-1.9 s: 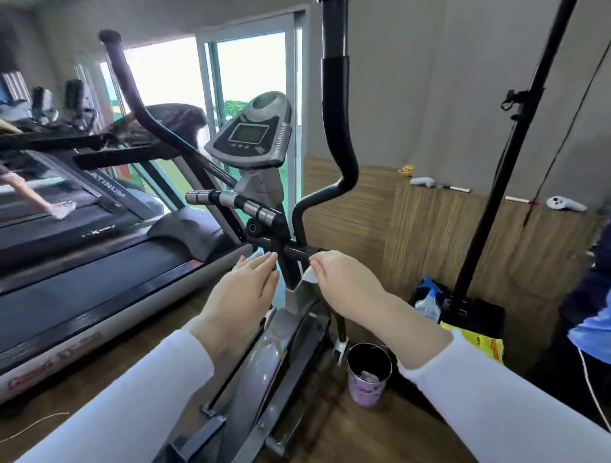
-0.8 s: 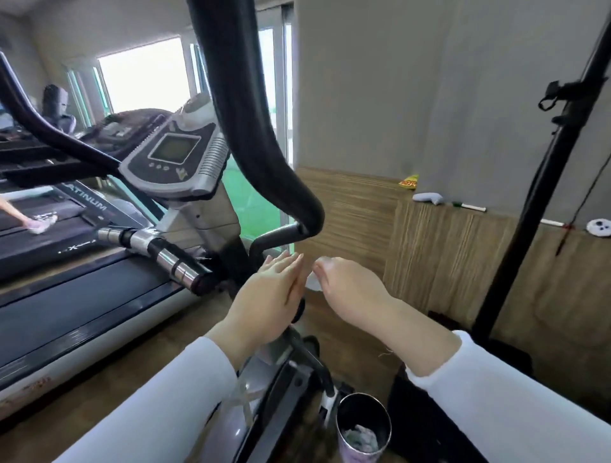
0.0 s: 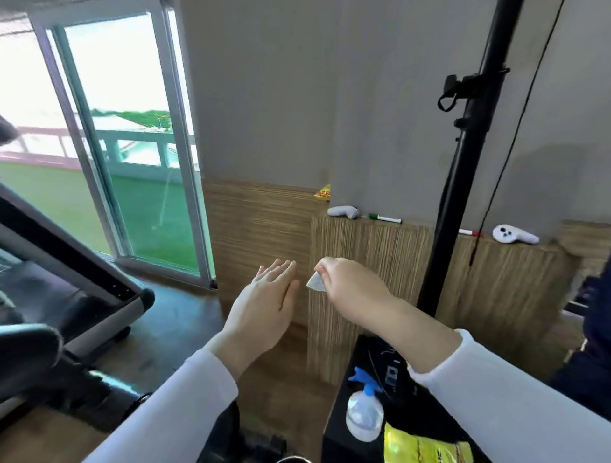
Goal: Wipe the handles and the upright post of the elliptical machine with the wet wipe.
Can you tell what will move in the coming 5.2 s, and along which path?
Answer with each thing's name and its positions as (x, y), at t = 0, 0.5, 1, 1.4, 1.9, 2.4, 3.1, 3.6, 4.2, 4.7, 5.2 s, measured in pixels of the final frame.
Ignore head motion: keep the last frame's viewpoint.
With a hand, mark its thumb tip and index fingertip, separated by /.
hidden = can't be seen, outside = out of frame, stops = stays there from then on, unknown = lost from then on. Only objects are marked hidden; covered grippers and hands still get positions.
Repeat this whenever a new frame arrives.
white wet wipe: (316, 283) (276, 235) (194, 236) (159, 262) (138, 310) (130, 306) outside hidden hidden hidden hidden
left hand: (294, 279)/(296, 258) (261, 230)/(259, 217) (187, 236)/(171, 225) (159, 265)/(131, 257) (176, 302)/(124, 293) (175, 333)/(92, 306) unknown
right hand: (320, 265)/(319, 273) (278, 221)/(276, 226) (195, 221)/(192, 226) (160, 247)/(152, 253) (141, 292)/(134, 299) (126, 276)/(123, 292) outside unknown

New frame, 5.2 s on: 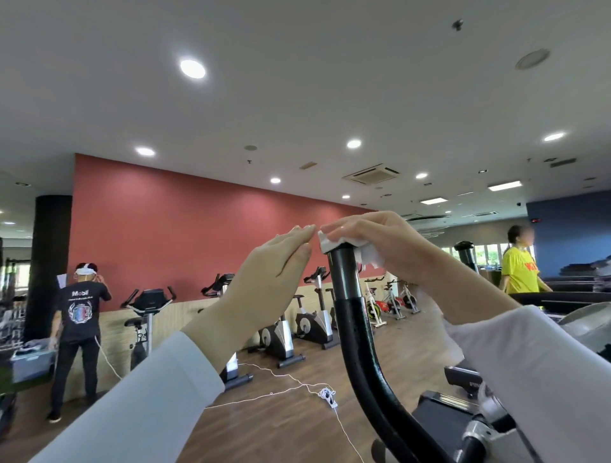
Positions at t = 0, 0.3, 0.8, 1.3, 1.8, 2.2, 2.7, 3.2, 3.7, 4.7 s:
white wet wipe: (351, 247) (321, 244) (332, 232) (371, 293) (347, 265) (356, 299) (344, 270) (343, 260) (341, 285) (362, 298)
left hand: (307, 243)/(317, 221) (282, 237)/(291, 214) (300, 242)/(309, 221) (324, 238)/(345, 225) (319, 234)/(346, 227) stops
right hand: (338, 234)/(325, 235) (315, 234)/(312, 251) (332, 231)/(321, 239) (362, 270)/(345, 283) (308, 259)/(334, 281) (352, 276)/(338, 294) (321, 273)/(340, 272) (324, 266)/(336, 266) (317, 273)/(321, 273) (333, 272)/(353, 299)

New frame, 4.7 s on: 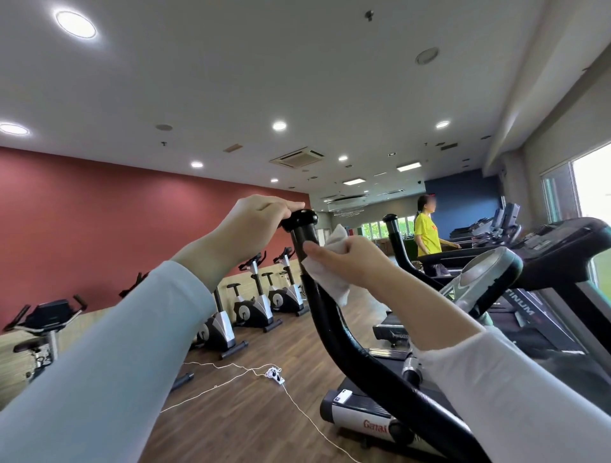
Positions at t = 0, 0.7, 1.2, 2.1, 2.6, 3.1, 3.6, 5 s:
white wet wipe: (327, 268) (317, 283) (326, 301) (326, 311) (332, 331) (333, 329) (372, 374) (428, 418)
left hand: (285, 210)/(311, 206) (283, 211)/(309, 205) (286, 210)/(310, 204) (284, 208)/(308, 203) (289, 216)/(300, 201) (332, 265)/(338, 245) (347, 317)/(354, 300) (364, 342)/(357, 324)
right hand: (300, 247)/(318, 270) (294, 291)/(308, 290) (303, 315)/(310, 317) (293, 320)/(312, 319) (316, 354)/(328, 344) (303, 338)/(327, 322) (361, 406)/(367, 387) (427, 446)/(434, 419)

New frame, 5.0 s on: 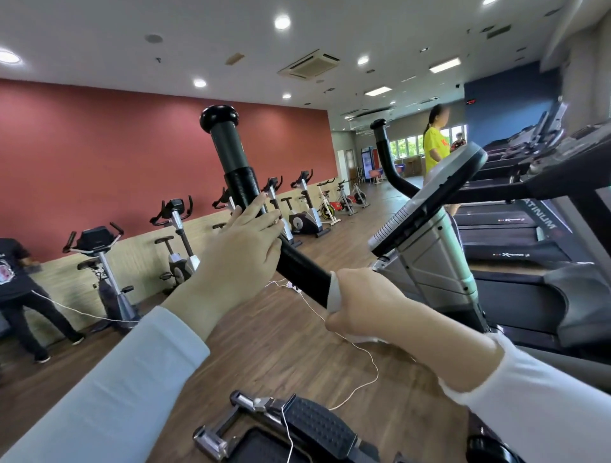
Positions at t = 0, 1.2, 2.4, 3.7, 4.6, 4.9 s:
white wet wipe: (335, 295) (384, 323) (399, 329) (429, 327) (423, 329) (438, 325)
left hand: (276, 233)/(282, 221) (316, 263)/(313, 239) (389, 295)/(378, 314) (388, 295)/(388, 320) stops
right hand: (330, 316)/(340, 296) (376, 341)/(377, 327) (388, 343)/(393, 331) (420, 338)/(416, 330) (416, 335)/(417, 333) (428, 335)/(426, 333)

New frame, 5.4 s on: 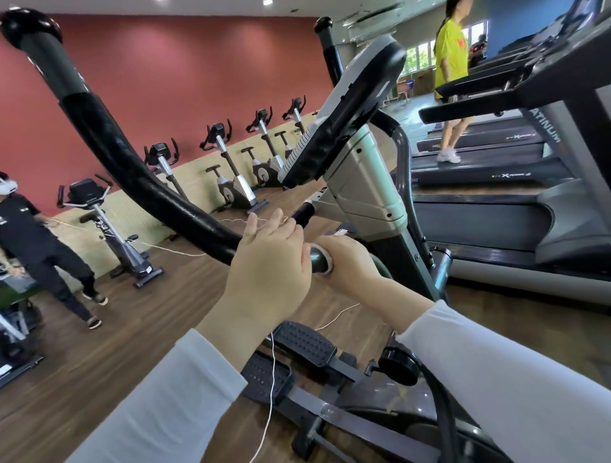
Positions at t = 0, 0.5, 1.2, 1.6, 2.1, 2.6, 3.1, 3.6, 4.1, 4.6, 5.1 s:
white wet wipe: (326, 260) (379, 272) (380, 272) (370, 259) (390, 288) (390, 287) (397, 301) (408, 297) (411, 310) (411, 323) (398, 342)
left hand: (304, 240)/(297, 226) (346, 249)/(338, 237) (349, 250)/(339, 255) (357, 249)/(349, 245) (369, 251)/(364, 255) (369, 253)/(366, 254) (370, 253)/(367, 255) (369, 254)/(367, 256) (370, 253)/(367, 257) (370, 253)/(370, 261) (369, 253)/(367, 257)
right hand: (317, 267)/(317, 262) (364, 278)/(369, 273) (365, 278)/(368, 270) (360, 267)/(362, 262) (372, 290)/(379, 279) (371, 291)/(379, 279) (380, 310)/(386, 296) (407, 297)/(406, 311) (393, 321)/(415, 298) (392, 331)/(422, 311) (376, 354)/(381, 336)

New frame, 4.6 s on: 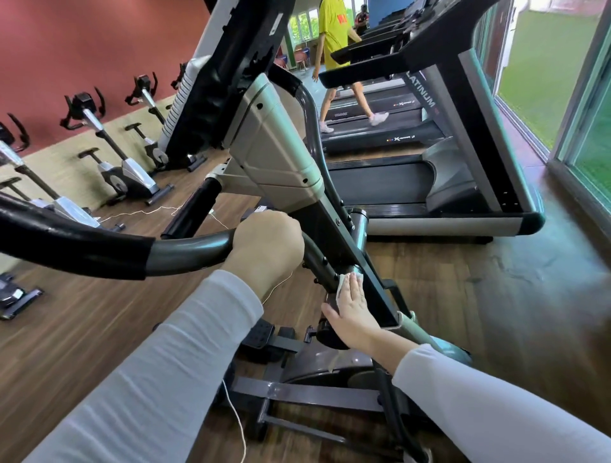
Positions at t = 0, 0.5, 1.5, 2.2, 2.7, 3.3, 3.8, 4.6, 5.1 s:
white wet wipe: (341, 288) (331, 311) (347, 276) (320, 290) (238, 343) (12, 380) outside outside (24, 205)
left hand: (290, 225)/(291, 234) (288, 226)/(287, 230) (286, 229)/(283, 235) (306, 221)/(295, 243) (203, 328)/(212, 322) outside outside outside outside
right hand: (324, 301)/(349, 274) (312, 331)/(314, 309) (322, 290)/(351, 270) (331, 283)/(325, 293) (246, 331)/(249, 343) (22, 361)/(39, 364) outside outside (28, 198)/(39, 201)

